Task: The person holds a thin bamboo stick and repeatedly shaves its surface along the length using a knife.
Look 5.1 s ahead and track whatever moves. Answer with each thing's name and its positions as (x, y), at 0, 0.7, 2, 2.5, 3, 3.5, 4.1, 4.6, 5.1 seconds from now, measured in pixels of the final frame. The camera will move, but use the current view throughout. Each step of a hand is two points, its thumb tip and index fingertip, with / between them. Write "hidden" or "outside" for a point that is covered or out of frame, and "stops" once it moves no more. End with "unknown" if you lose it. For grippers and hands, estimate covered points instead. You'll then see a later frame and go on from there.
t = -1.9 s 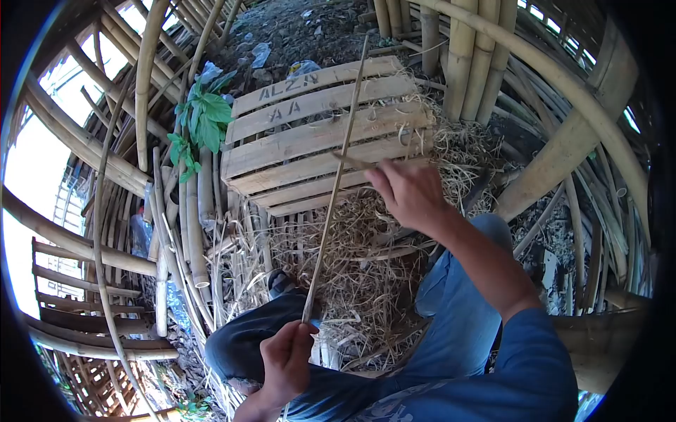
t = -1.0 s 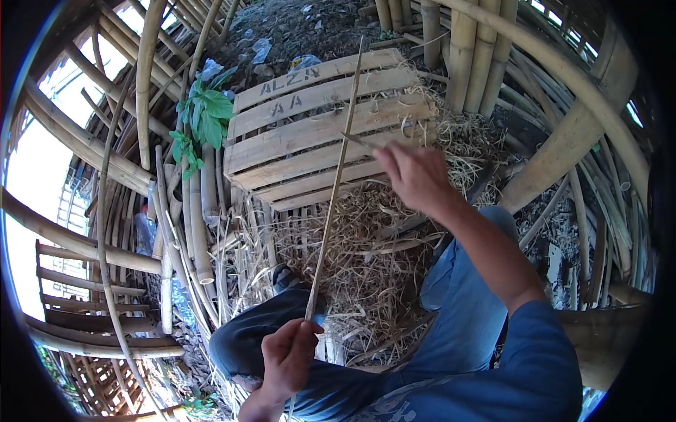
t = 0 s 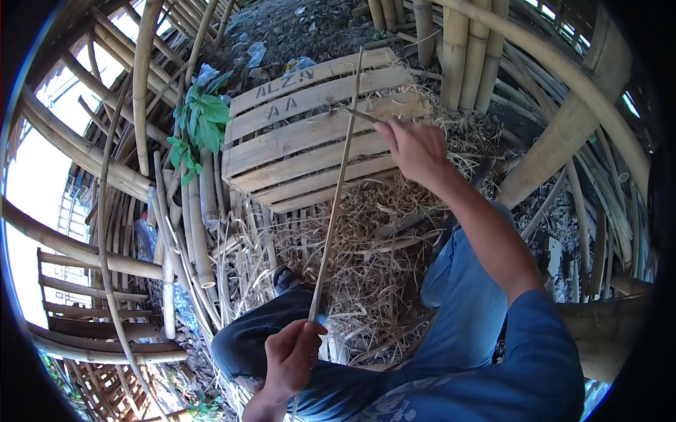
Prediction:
thin bamboo stick: (334, 212) (338, 218) (333, 224) (334, 226) (335, 225) (342, 225) (347, 228) (374, 224) (337, 226)
knife with green handle: (379, 123) (382, 115) (371, 133) (379, 128) (379, 130) (388, 127) (410, 117) (424, 124) (349, 182)
left hand: (308, 324)/(323, 329) (309, 329)/(325, 335) (304, 323)/(320, 341) (304, 325)/(319, 343) (307, 326)/(321, 344) (308, 329)/(323, 347) (312, 337)/(325, 355) (328, 324)/(345, 340) (339, 269)/(359, 267)
right hand: (376, 131)/(390, 139) (381, 122)/(391, 126) (369, 135)/(379, 146) (374, 133)/(384, 140) (382, 125)/(388, 135) (388, 129)/(392, 130) (400, 115)/(404, 127) (430, 103)/(406, 123) (332, 191)/(333, 207)

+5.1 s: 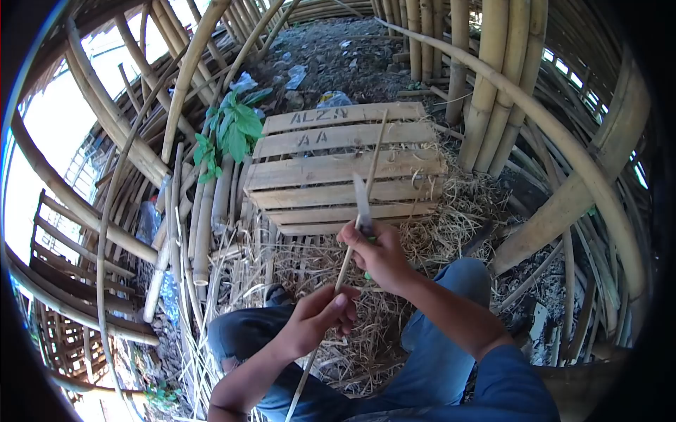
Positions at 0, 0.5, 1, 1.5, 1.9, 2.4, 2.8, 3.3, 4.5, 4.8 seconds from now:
thin bamboo stick: (348, 256) (348, 270) (338, 274) (339, 278) (331, 274) (331, 284) (329, 284) (334, 283) (334, 288) (333, 291)
knife with green handle: (365, 222) (373, 208) (363, 225) (381, 210) (365, 225) (373, 221) (375, 215) (386, 201) (385, 203) (387, 194)
left hand: (341, 293)/(357, 295) (336, 310)/(349, 325) (329, 317)/(336, 331) (327, 324)/(336, 338) (320, 323)/(320, 330) (320, 331)/(319, 337) (317, 336)/(312, 340) (318, 338)/(313, 343) (312, 326)/(324, 349) (314, 328)/(323, 354)
right hand: (350, 225)/(347, 239) (373, 210)/(384, 226) (364, 223)/(380, 233) (382, 211)/(389, 224) (363, 224)/(374, 231) (375, 211)/(387, 227) (371, 216)/(385, 238) (383, 194)/(396, 224) (381, 209)/(393, 231) (384, 200)/(395, 227)

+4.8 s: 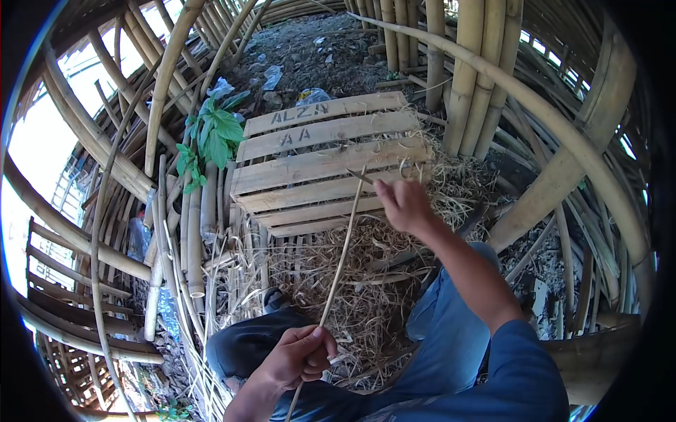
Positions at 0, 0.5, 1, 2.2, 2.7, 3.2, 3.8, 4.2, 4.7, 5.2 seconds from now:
thin bamboo stick: (333, 289) (345, 287) (291, 273) (262, 275) (266, 275) (321, 292) (371, 273) (336, 269) (326, 263) (323, 269)
knife with green handle: (377, 185) (390, 187) (392, 191) (305, 280) (305, 281) (332, 215) (404, 144) (351, 235) (335, 265) (338, 237)
left hand: (318, 329)/(331, 354) (321, 329)/(333, 352) (283, 304)/(303, 320) (276, 261)/(281, 268) (279, 261)/(286, 267) (291, 258)/(351, 275) (358, 318)/(375, 324) (336, 296)/(347, 291) (322, 289)/(342, 290) (318, 292)/(339, 296)
right hand: (375, 191)/(388, 218) (378, 177)/(397, 203) (397, 166)/(385, 184) (317, 288)/(319, 294) (316, 288)/(318, 297) (312, 228)/(316, 235) (402, 135)/(389, 149) (351, 226)/(356, 245) (342, 255)/(347, 253) (345, 230)/(352, 233)

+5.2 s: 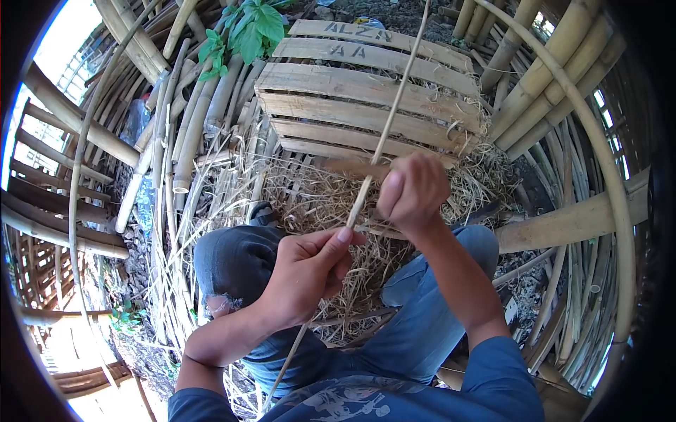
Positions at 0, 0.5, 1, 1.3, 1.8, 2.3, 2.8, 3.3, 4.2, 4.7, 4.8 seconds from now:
thin bamboo stick: (359, 204) (370, 220) (378, 227) (387, 235) (376, 243) (327, 193) (338, 189) (341, 187) (346, 191) (343, 198) (347, 192)
knife with green handle: (384, 172) (433, 125) (455, 114) (468, 121) (472, 121) (484, 118) (390, 177) (373, 203) (393, 184) (407, 173) (411, 172)
left hand: (344, 230)/(364, 242) (349, 254)/(367, 265) (342, 284)/(355, 293) (333, 307)/(349, 313) (316, 307)/(333, 314) (299, 250)/(320, 261) (321, 219)/(342, 229) (323, 219)/(344, 229) (327, 224)/(346, 238) stops
right hand: (399, 166)/(400, 173) (441, 125)/(440, 137) (464, 115)/(462, 123) (478, 122)/(475, 130) (479, 115)/(481, 123) (495, 115)/(474, 136) (417, 139)/(399, 200) (353, 196)/(382, 216) (364, 196)/(414, 187) (377, 187)/(427, 177) (379, 188)/(430, 175)

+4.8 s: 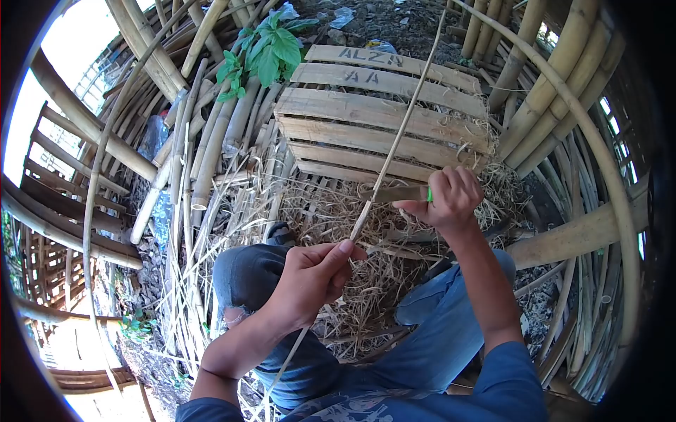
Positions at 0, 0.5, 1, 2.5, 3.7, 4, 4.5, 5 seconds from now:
thin bamboo stick: (364, 213) (378, 228) (351, 210) (404, 222) (401, 218) (395, 217) (354, 215) (365, 221)
knife with green handle: (423, 194) (445, 190) (384, 224) (498, 151) (490, 143) (487, 139) (524, 137) (382, 215)
long curled bamboo shaving: hidden hidden hidden (533, 226) (540, 188) (541, 183) hidden hidden
left hand: (345, 242)/(362, 257) (352, 255)/(366, 273) (332, 239)/(351, 250) (342, 286)/(351, 300) (329, 293)/(338, 303) (326, 289)/(333, 301) (309, 283)/(321, 295) (332, 269)/(348, 290)
right hand: (394, 209)/(441, 197) (426, 205)/(463, 184) (375, 237)/(377, 230) (499, 142)/(493, 155) (485, 141)/(495, 145) (482, 137)/(490, 139) (526, 136)/(514, 148) (374, 217)/(389, 219)

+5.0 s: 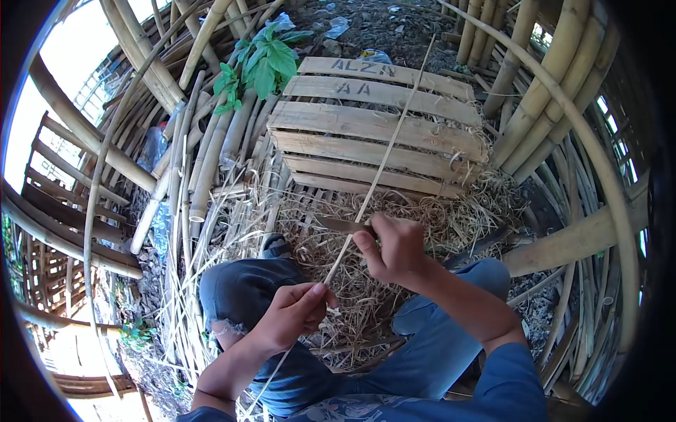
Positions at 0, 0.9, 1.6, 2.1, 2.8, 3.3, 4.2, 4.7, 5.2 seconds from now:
thin bamboo stick: (352, 235) (358, 234) (390, 253) (326, 238) (358, 245) (368, 243) (353, 254) (358, 242) (380, 250)
knife with green handle: (368, 229) (411, 179) (502, 135) (505, 150) (373, 239) (413, 189) (354, 282) (374, 258) (424, 181)
left hand: (319, 282)/(335, 303) (325, 296)/(332, 311) (320, 323)/(322, 336) (274, 332)/(284, 341) (324, 317)/(334, 320) (323, 332)/(331, 334) (327, 314)/(349, 330) (329, 318)/(346, 331) (333, 349)/(349, 361)
right hand: (358, 231)/(376, 233) (400, 186)/(422, 186) (496, 135)/(497, 151) (507, 142)/(504, 165) (363, 248)/(385, 244) (411, 194)/(421, 203) (348, 289)/(370, 284) (361, 267)/(386, 262) (423, 186)/(431, 200)

